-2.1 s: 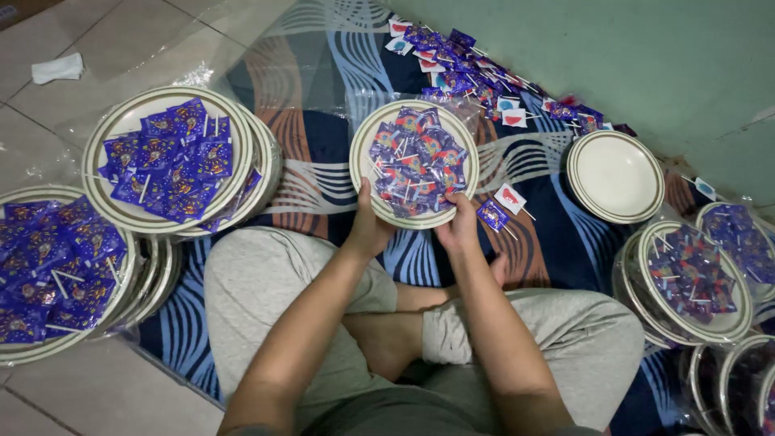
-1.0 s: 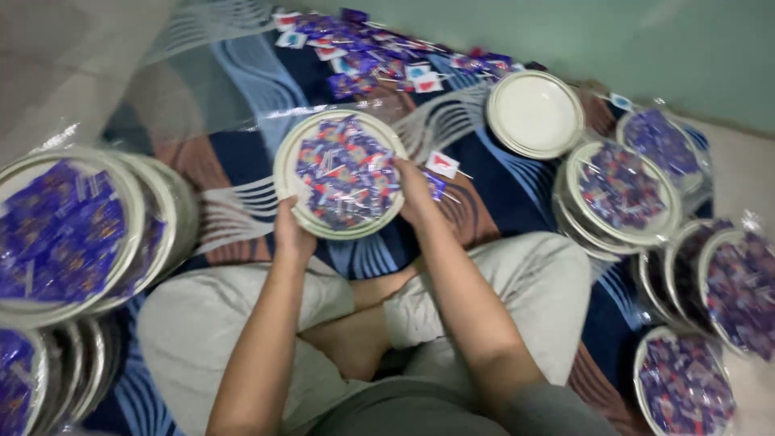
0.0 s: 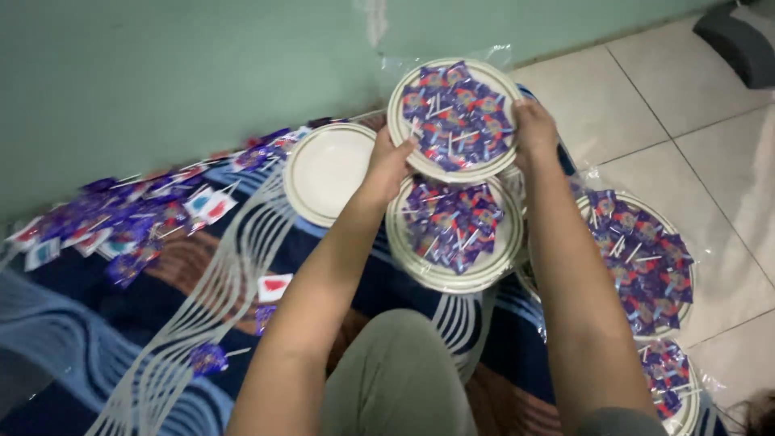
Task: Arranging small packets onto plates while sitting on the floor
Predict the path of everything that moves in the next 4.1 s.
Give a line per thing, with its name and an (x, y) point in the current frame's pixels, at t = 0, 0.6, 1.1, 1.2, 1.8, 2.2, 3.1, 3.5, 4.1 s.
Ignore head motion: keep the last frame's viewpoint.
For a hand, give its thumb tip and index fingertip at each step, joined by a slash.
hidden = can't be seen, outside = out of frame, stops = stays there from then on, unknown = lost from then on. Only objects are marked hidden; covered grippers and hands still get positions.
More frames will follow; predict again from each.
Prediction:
bagged plate of lollipops: (457, 120) (471, 82) (482, 81) stops
cream plate with striped rim: (338, 173) (338, 173) (338, 173) (338, 173) (338, 173) (338, 173) (336, 171) (324, 148) (325, 199)
white and red lollipop packet: (275, 287) (275, 287) (271, 276) (270, 274) (265, 262) (242, 272) (172, 272) (172, 272) (164, 280)
purple lollipop packet: (265, 320) (265, 320) (265, 320) (265, 320) (245, 300) (232, 287) hidden hidden hidden
white and blue lollipop packet: (403, 56) (403, 56) (403, 56) (393, 50) (347, 70) (315, 83) hidden hidden hidden
left hand: (419, 133)/(400, 117) (439, 103)/(422, 83) (332, 117)/(324, 94) (319, 160)/(310, 137) (310, 278)/(296, 246) (282, 270)/(277, 263) (196, 269)/(190, 271) (197, 267)/(189, 269) (188, 296)/(158, 274)
right hand: (507, 100)/(506, 98) (520, 77)/(528, 75) (443, 49)/(440, 25) (401, 46)/(388, 34) (398, 67)/(397, 71) (298, 78)/(303, 64) (279, 127)/(298, 123) (291, 103)/(312, 97) (300, 78)/(331, 64)

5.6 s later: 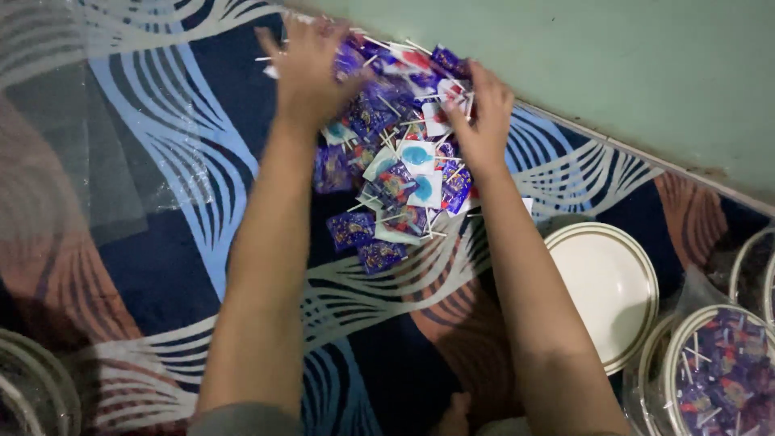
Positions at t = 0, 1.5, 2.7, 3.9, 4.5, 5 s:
cream plate with striped rim: (589, 297) (589, 297) (592, 365) (283, 389) (279, 421) (279, 421)
clear plastic bag: hidden hidden (19, 239) (34, 193) (192, 368) (392, 280)
pile of lollipop packets: (394, 139) (390, 249) (378, 324) stops
left hand: (370, 73)/(346, 19) (369, 182)/(370, 161) (266, 342)/(271, 319) (95, 237)/(105, 234) (312, 419)/(309, 413) outside/(83, 380)
right hand: (450, 101)/(471, 60) (386, 200)/(392, 155) (548, 348)/(549, 328) outside/(322, 421) (345, 336)/(329, 316) (412, 271)/(402, 265)

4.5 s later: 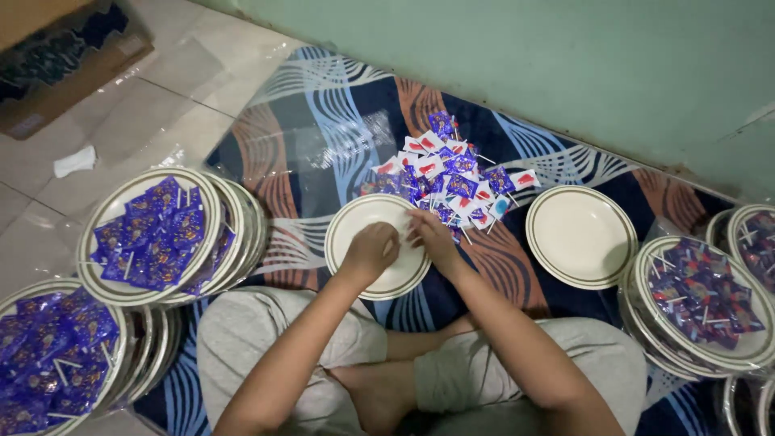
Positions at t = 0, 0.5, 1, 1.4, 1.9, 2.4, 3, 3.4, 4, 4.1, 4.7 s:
cream plate with striped rim: (378, 246) (378, 246) (378, 246) (377, 246) (436, 293) (389, 298) (425, 240) (415, 218) (397, 215) stops
clear plastic bag: (357, 176) (447, 174) (406, 187) (375, 172) (384, 176) (388, 194) (412, 214) (417, 214) (404, 219) stops
left hand: (396, 244)/(395, 243) (294, 179)/(318, 171) (352, 214)/(326, 181) (328, 205)/(315, 192) (331, 201)/(324, 204) (340, 209)/(333, 212) (380, 238)/(368, 227) (382, 243)/(384, 244) (357, 222)/(364, 220) (376, 243)/(353, 222) (374, 237)/(369, 227)
right hand: (417, 223)/(408, 211) (459, 187)/(453, 187) (463, 187)/(463, 176) (424, 241)/(430, 237) (484, 266)/(484, 227) (430, 270)/(439, 239) (474, 235)/(479, 225) (476, 229)/(487, 222) (469, 224)/(465, 220) (455, 234)/(463, 218) (458, 230)/(457, 221)

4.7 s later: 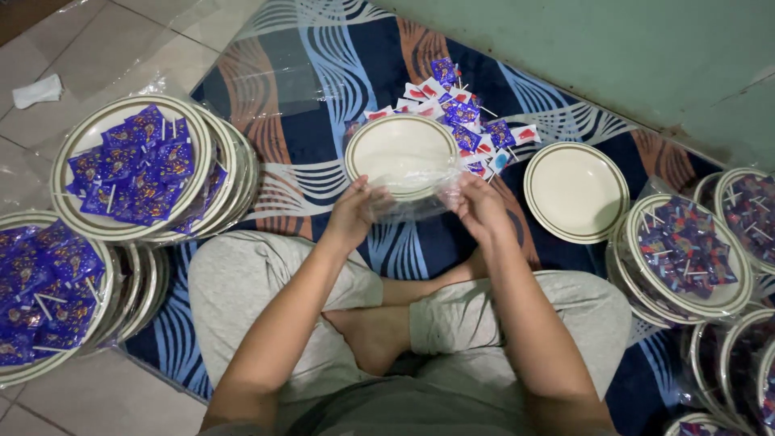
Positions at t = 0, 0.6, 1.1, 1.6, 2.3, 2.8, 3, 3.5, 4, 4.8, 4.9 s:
cream plate with striped rim: (402, 157) (404, 165) (405, 166) (418, 182) (405, 172) (389, 221) (387, 219) (329, 184) (339, 189) (332, 191) (332, 191)
clear plastic bag: (404, 170) (403, 172) (404, 172) (418, 185) (408, 178) (389, 221) (387, 219) (338, 186) (345, 190) stops
purple and red lollipop packet: hidden hidden hidden hidden hidden hidden hidden hidden (467, 188) (452, 203) (459, 199)
left hand: (371, 188)/(366, 178) (367, 205)/(360, 203) (371, 200)/(368, 199) (363, 181)/(371, 174) (358, 188)/(363, 185) (340, 209)/(332, 176) (352, 240)/(364, 200) (330, 174)/(327, 163) (361, 209)/(353, 195) stops
right hand: (458, 183)/(458, 173) (434, 210)/(444, 195) (439, 206)/(438, 192) (483, 174)/(475, 176) (463, 184)/(465, 178) (435, 225)/(443, 224) (431, 224)/(436, 213) (462, 188)/(457, 179) (473, 188)/(465, 187) (460, 221)/(468, 219) (464, 201)/(472, 202)

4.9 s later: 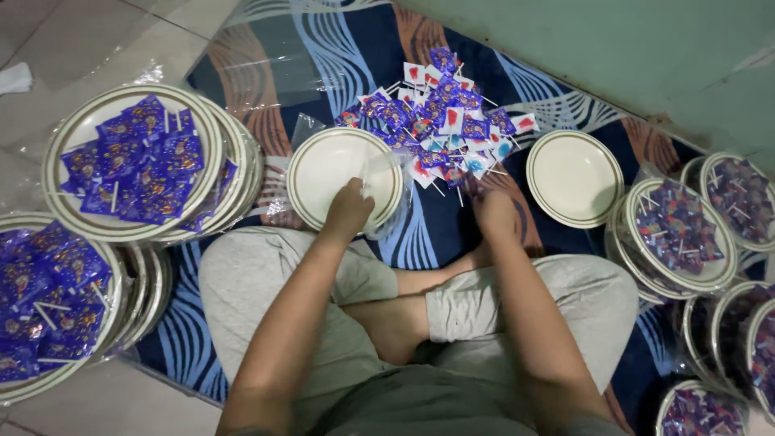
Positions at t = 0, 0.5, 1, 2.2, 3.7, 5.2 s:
purple and red lollipop packet: (470, 185) (357, 178) (339, 174) stops
purple and red lollipop packet: hidden hidden (456, 176) (352, 170) (344, 163) (344, 163)
purple and red lollipop packet: hidden hidden hidden hidden (397, 190) (332, 198)
right hand: (470, 188)/(476, 189) (379, 193)/(377, 189) (456, 180)/(465, 179) (384, 190)/(386, 189) (428, 200)/(428, 194) (474, 154)/(474, 151)

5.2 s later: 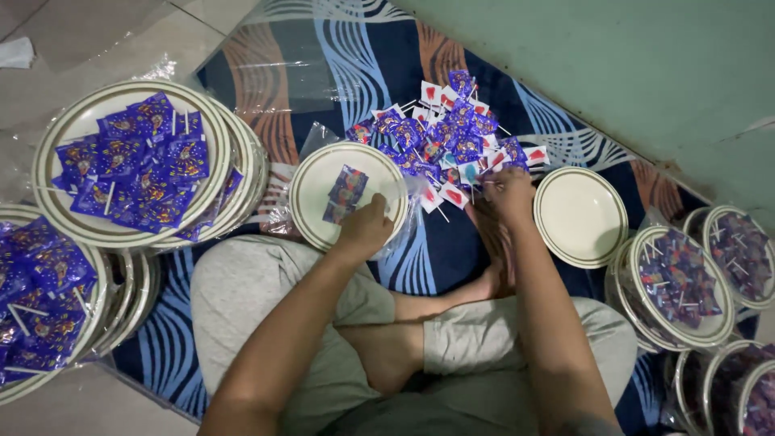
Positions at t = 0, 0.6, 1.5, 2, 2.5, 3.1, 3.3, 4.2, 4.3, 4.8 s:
purple and red lollipop packet: (489, 180) (464, 193) (348, 202) stops
purple and red lollipop packet: hidden hidden hidden hidden (481, 195) (400, 208) (357, 185) (327, 184) stops
right hand: (485, 182)/(485, 179) (483, 197)/(483, 196) (381, 220)/(383, 219) (501, 197)/(505, 190) (472, 197)/(479, 196) (424, 219)/(424, 216) (390, 208)/(388, 205) (471, 172)/(466, 168) (464, 166)/(458, 162) (466, 177)/(468, 171)

